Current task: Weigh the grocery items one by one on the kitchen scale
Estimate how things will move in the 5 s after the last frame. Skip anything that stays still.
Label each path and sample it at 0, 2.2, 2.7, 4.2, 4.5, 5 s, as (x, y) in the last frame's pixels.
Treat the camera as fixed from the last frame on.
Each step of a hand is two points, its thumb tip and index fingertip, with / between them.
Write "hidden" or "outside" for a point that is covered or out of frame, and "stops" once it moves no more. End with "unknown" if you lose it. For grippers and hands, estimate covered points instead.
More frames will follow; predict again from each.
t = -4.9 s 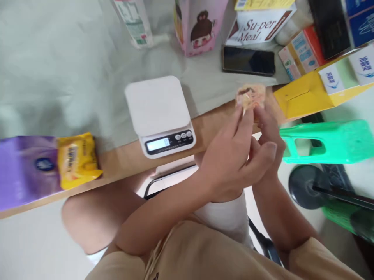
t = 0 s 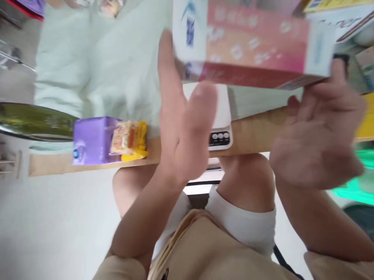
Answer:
pink toothpaste box: (251, 45) (208, 95) (204, 98) (118, 107) stops
left hand: (172, 75)/(183, 41) (167, 143)/(162, 110) (176, 145)/(161, 107) unknown
right hand: (306, 149)/(285, 92) (285, 83)/(273, 70) (243, 99)/(243, 81) (135, 122)/(131, 101) (156, 116)/(138, 102) outside

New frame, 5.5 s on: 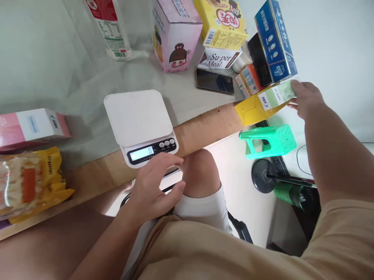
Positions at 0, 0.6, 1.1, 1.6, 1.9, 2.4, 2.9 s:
green toothpaste box: (279, 93) (295, 109) (103, 112) (110, 117) (124, 116) (124, 116) (129, 118)
left hand: (181, 177)/(187, 166) (175, 199)/(175, 173) (44, 192)/(0, 117) (65, 177)/(50, 118) (30, 191)/(29, 133) (59, 181)/(39, 135) (86, 161)/(69, 125)
right hand: (289, 84)/(293, 86) (309, 99)/(297, 104) (176, 105)/(160, 94) unknown

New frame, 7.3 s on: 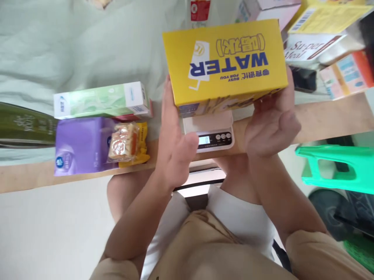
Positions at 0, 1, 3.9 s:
yellow WATER box: (225, 66) (218, 84) (95, 73)
right hand: (285, 115)/(276, 67) (285, 117)/(270, 105) (100, 73)/(110, 51)

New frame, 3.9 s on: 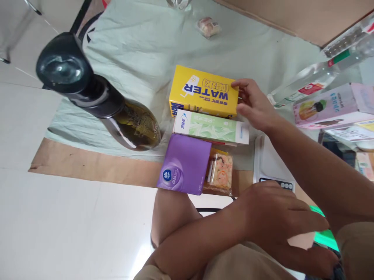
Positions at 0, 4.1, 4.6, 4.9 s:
yellow WATER box: (205, 92) (197, 86) stops
pink cartoon drinking-glass box: (333, 107) (333, 107) (301, 138) (324, 141)
left hand: (337, 260)/(299, 231) (306, 182)/(317, 197) unknown

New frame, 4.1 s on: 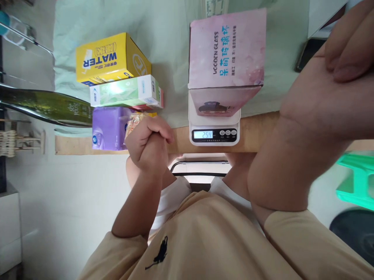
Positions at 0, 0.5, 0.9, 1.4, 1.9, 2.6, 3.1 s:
pink cartoon drinking-glass box: (225, 62) (223, 55) (214, 57) (129, 18) (134, 39) stops

